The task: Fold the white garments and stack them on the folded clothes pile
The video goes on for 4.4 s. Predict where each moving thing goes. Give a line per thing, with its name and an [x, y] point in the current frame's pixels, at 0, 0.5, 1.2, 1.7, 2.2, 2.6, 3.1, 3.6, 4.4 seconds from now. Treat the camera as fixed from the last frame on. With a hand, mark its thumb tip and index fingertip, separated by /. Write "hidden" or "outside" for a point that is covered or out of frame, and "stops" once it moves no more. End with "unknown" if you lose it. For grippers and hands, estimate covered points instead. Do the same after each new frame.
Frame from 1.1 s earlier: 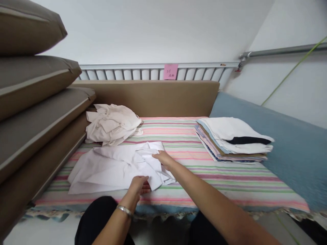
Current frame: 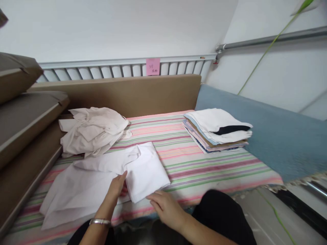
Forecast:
white collared shirt: [106, 180] [106, 182] [103, 181] [107, 181] [106, 184] [107, 185] [109, 185] [105, 185] [100, 186]
left hand: [128, 173]/[128, 180] [128, 174]/[127, 177] [125, 177]/[125, 178] [132, 181]/[128, 183] [133, 184]/[133, 184] [132, 185]/[133, 183] [130, 185]/[132, 183] [123, 181]/[126, 180] [129, 172]/[129, 164]
right hand: [151, 202]/[145, 198] [164, 196]/[162, 189] [153, 183]/[149, 174] [146, 166]/[139, 162] [126, 152]/[123, 150] [130, 155]/[124, 150] [129, 156]/[125, 156] [125, 153]/[123, 153] [131, 156]/[131, 150]

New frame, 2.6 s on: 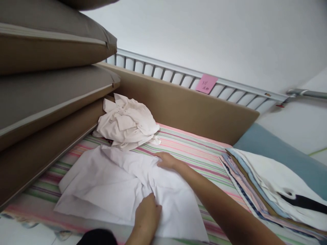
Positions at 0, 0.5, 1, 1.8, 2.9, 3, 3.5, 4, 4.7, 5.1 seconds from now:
white collared shirt: [132, 191] [133, 191] [132, 190] [124, 189] stops
left hand: [158, 206]/[157, 203] [156, 205]/[156, 202] [151, 197]/[152, 196] [161, 189]/[161, 178] [163, 203]/[159, 185] [162, 204]/[159, 185] [165, 206]/[161, 187] [151, 185]/[149, 176] [147, 186]/[148, 189] [147, 186]/[150, 190]
right hand: [159, 165]/[153, 156] [157, 166]/[152, 163] [154, 161]/[151, 158] [164, 169]/[163, 160] [147, 163]/[150, 161] [147, 165]/[149, 162] [148, 165]/[148, 167] [149, 163]/[150, 165] [148, 172]/[147, 171] [149, 180]/[147, 176]

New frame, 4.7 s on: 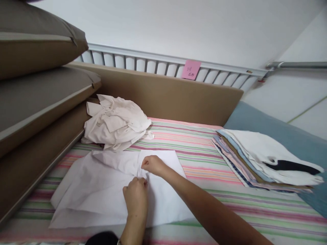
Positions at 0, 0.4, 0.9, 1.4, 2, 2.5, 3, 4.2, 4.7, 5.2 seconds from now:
white collared shirt: [122, 189] [120, 190] [121, 189] [120, 190] [121, 189] [120, 189] [117, 187] [136, 189] [132, 184] [165, 191]
left hand: [143, 183]/[146, 185] [143, 182]/[147, 186] [141, 180]/[143, 181] [143, 177]/[142, 170] [139, 177]/[142, 173] [137, 179]/[141, 178] [150, 177]/[153, 169] [72, 191]/[60, 187] [69, 187]/[69, 186] [162, 159]/[158, 156]
right hand: [143, 169]/[143, 168] [146, 176]/[143, 173] [145, 171]/[144, 174] [146, 174]/[144, 174] [150, 176]/[148, 175] [145, 174]/[144, 174] [149, 170]/[145, 171] [179, 191]/[176, 179] [134, 222]/[134, 197] [183, 168]/[167, 163]

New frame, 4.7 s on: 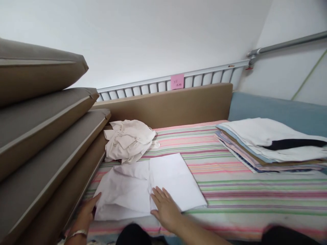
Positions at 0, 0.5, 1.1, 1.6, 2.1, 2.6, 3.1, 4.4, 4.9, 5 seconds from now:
white collared shirt: [148, 187] [166, 182] [174, 182] [175, 185] [189, 182] [198, 183] [197, 184] [201, 190] stops
left hand: [104, 195]/[104, 194] [157, 159]/[156, 158] [161, 204]/[156, 191] [152, 166]/[151, 170] [168, 184]/[164, 182] [164, 195]/[156, 189] [174, 194]/[168, 195] [179, 206]/[170, 210] [179, 207]/[173, 206] [177, 205]/[170, 207]
right hand: [152, 213]/[150, 195] [179, 164]/[169, 164] [188, 168]/[185, 164] [198, 182]/[197, 186] [203, 164]/[198, 160] [250, 204]/[244, 203] unknown

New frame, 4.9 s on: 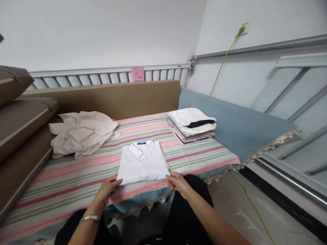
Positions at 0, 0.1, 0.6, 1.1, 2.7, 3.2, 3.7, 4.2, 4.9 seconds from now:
right hand: [166, 175]/[168, 178] [166, 173]/[170, 177] [166, 172]/[172, 175] [165, 172]/[168, 175] [171, 171]/[171, 171] [172, 172]/[172, 172] [171, 168]/[172, 171] [170, 169]/[172, 172] [168, 165]/[171, 170]

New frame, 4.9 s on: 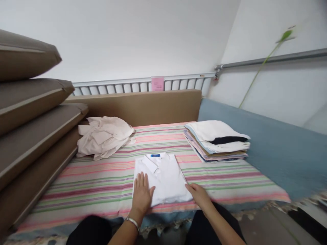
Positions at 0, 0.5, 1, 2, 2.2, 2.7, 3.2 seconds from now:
right hand: [185, 184]/[188, 191] [184, 180]/[188, 187] [188, 180]/[188, 185] [182, 164]/[182, 170] [177, 163]/[179, 166] [192, 179]/[190, 180] [188, 196]/[190, 200]

